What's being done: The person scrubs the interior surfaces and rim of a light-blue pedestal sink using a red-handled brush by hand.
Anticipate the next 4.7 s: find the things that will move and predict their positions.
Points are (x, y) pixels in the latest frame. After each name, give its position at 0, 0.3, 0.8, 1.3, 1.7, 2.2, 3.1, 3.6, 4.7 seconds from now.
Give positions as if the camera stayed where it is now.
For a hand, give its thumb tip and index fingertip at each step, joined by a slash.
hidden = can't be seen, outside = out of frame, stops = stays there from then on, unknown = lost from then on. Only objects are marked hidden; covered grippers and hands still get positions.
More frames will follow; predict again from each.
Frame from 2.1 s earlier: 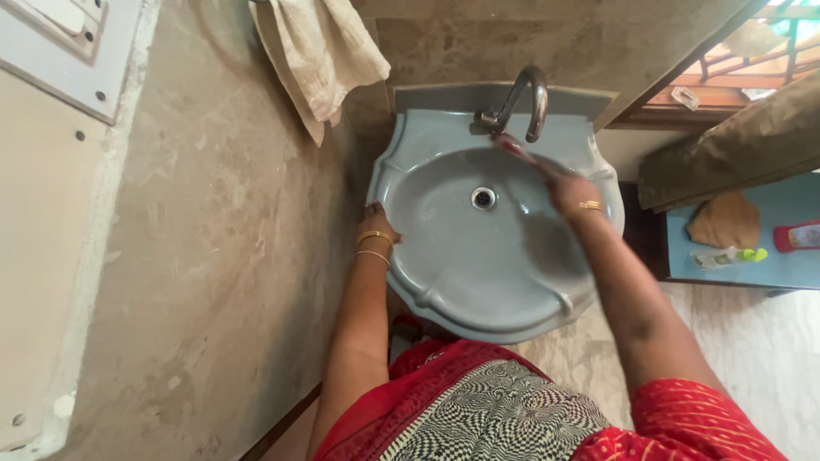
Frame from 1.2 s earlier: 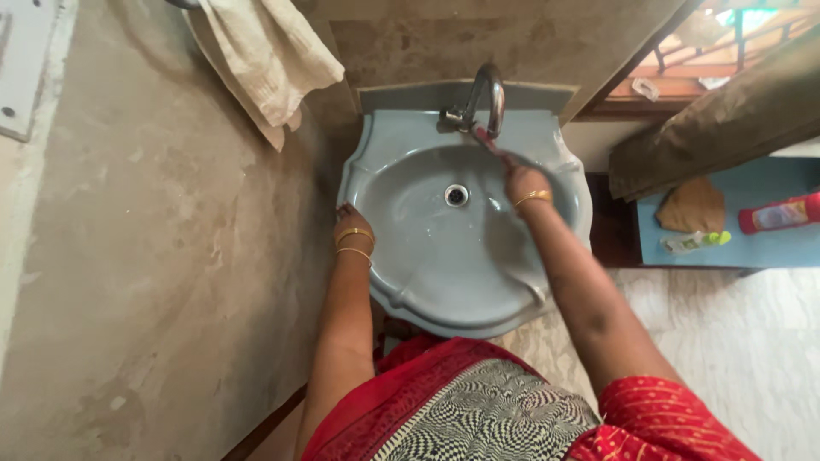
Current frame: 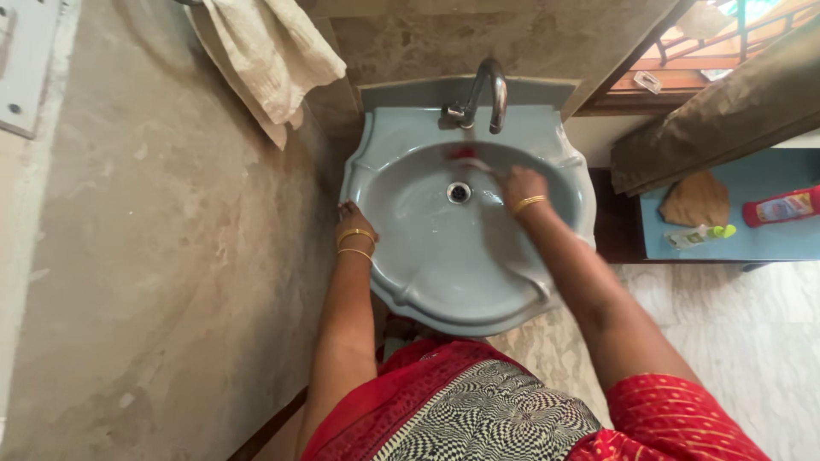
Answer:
red-handled scrub brush: (475, 163) (459, 242) (506, 204) (506, 203) (428, 255) (418, 254) (529, 227) (434, 253) (492, 238)
left hand: (376, 236)/(344, 198) (377, 237)/(344, 196) (381, 238)/(346, 198) (378, 237)/(343, 196) (378, 238)/(344, 197) (368, 248)/(363, 216) (363, 239)/(357, 214) (361, 235)/(355, 211) (377, 263)/(361, 221)
right hand: (502, 182)/(509, 185) (469, 266)/(469, 254) (517, 209)/(516, 233) (518, 219)/(515, 204) (452, 270)/(449, 256) (438, 267)/(437, 254) (535, 231)/(547, 235) (450, 268)/(452, 258) (498, 250)/(491, 229)

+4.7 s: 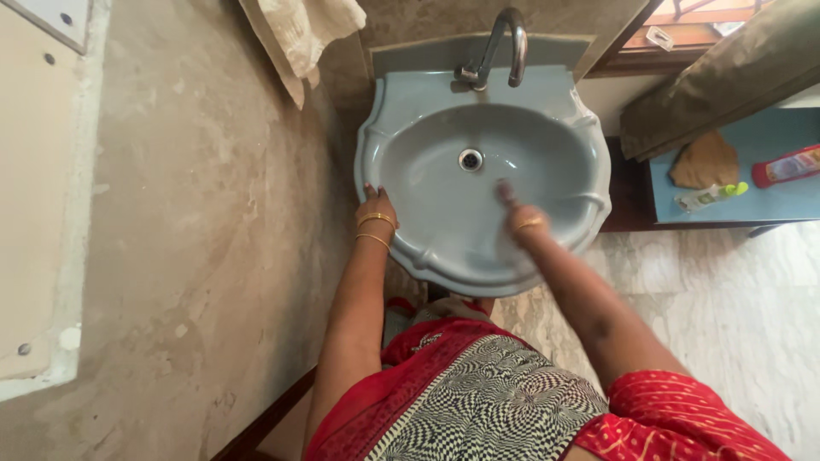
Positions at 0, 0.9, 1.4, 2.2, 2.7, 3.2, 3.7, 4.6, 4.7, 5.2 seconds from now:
red-handled scrub brush: (507, 199) (472, 231) (436, 235) (510, 219) (440, 231) (449, 192) (507, 173) (530, 205) (535, 208) (520, 220)
left hand: (394, 226)/(377, 185) (398, 225)/(378, 186) (400, 228)/(383, 192) (422, 254)/(375, 206) (419, 262)/(381, 211) (417, 242)/(394, 214) (403, 222)/(383, 203) (398, 236)/(365, 198) (400, 245)/(367, 199) (406, 250)/(368, 197)
right hand: (513, 210)/(506, 190) (494, 238)/(482, 228) (456, 254)/(452, 238) (519, 220)/(519, 220) (463, 244)/(450, 228) (458, 213)/(463, 211) (501, 193)/(506, 201) (529, 213)/(533, 218) (527, 220)/(529, 214) (532, 225)/(535, 226)

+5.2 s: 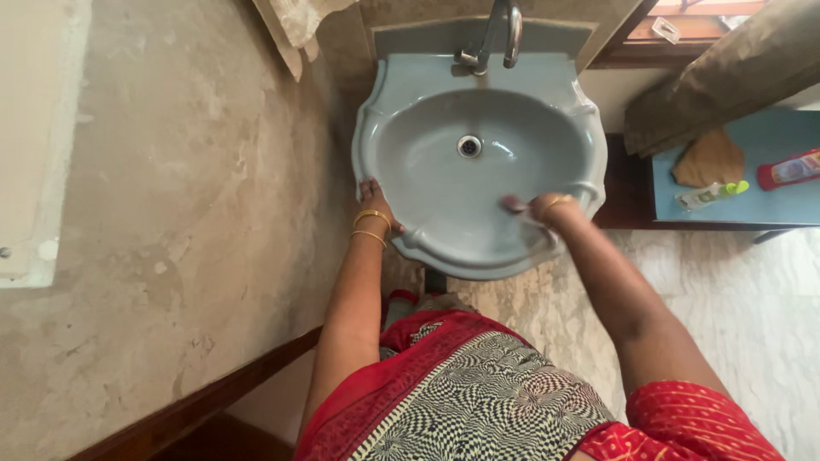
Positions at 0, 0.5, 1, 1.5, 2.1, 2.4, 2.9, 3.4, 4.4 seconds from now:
red-handled scrub brush: (519, 207) (442, 224) (451, 225) (548, 179) (547, 194) (453, 233) (484, 239) (383, 216) (401, 264)
left hand: (403, 232)/(368, 177) (405, 231)/(368, 178) (406, 232)/(370, 177) (407, 233)/(371, 178) (404, 230)/(372, 181) (397, 225)/(379, 202) (388, 224)/(367, 201) (367, 224)/(370, 216) (387, 221)/(366, 210)
right hand: (531, 213)/(534, 215) (459, 233)/(457, 224) (454, 236)/(459, 234) (546, 188)/(550, 192) (541, 188)/(555, 204) (470, 247)/(464, 238) (505, 249)/(494, 238) (407, 247)/(401, 223) (430, 303)/(413, 274)

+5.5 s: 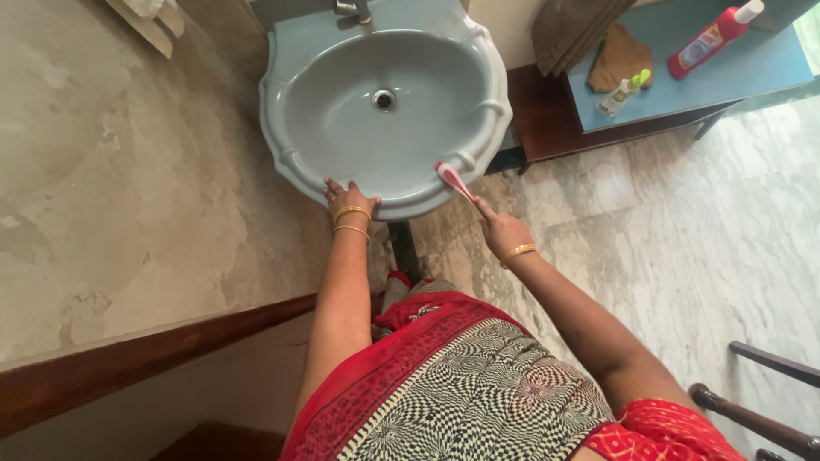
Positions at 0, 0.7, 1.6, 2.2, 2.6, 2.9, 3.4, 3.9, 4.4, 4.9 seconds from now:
red-handled scrub brush: (459, 186) (458, 183) (458, 179) (486, 154) (489, 150) (496, 127) (398, 147) (365, 171) (364, 170) (444, 130)
left hand: (378, 200)/(348, 181) (379, 200)/(348, 181) (379, 200)/(350, 180) (379, 200)/(350, 179) (379, 199)/(350, 177) (381, 200)/(351, 177) (369, 197)/(343, 170) (353, 195)/(330, 182) (356, 190)/(338, 180) (326, 179)/(308, 150)
right hand: (484, 224)/(479, 201) (478, 218)/(472, 195) (488, 213)/(477, 188) (500, 186)/(502, 173) (501, 182)/(502, 167) (506, 159)/(509, 141) (427, 153)/(422, 144) (385, 173)/(384, 167) (379, 180)/(378, 175) (446, 139)/(450, 128)

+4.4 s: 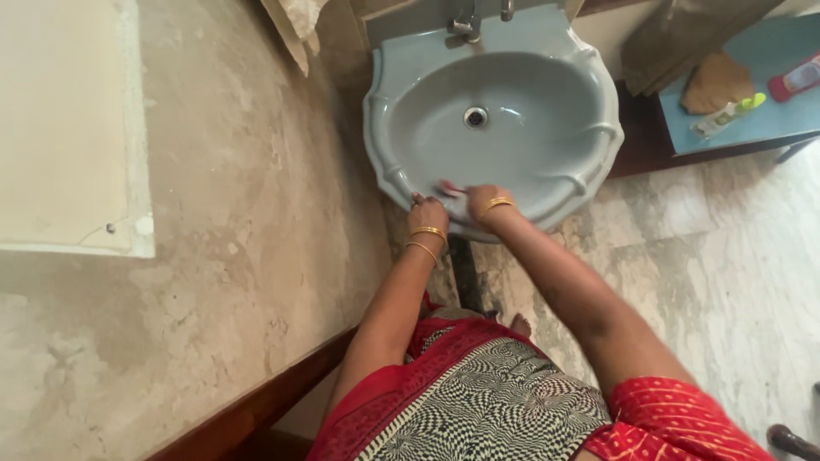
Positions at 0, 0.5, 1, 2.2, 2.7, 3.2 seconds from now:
red-handled scrub brush: (456, 191) (539, 157) (548, 128) (524, 116) (550, 135) (459, 192)
left hand: (445, 210)/(427, 199) (422, 198)/(406, 169) (415, 193)/(395, 175) (404, 169)/(396, 171) (420, 189)/(396, 175) (431, 214)/(402, 185)
right hand: (473, 202)/(468, 197) (542, 166)/(544, 155) (549, 146)/(550, 130) (521, 134)/(523, 123) (553, 143)/(559, 141) (484, 199)/(477, 194)

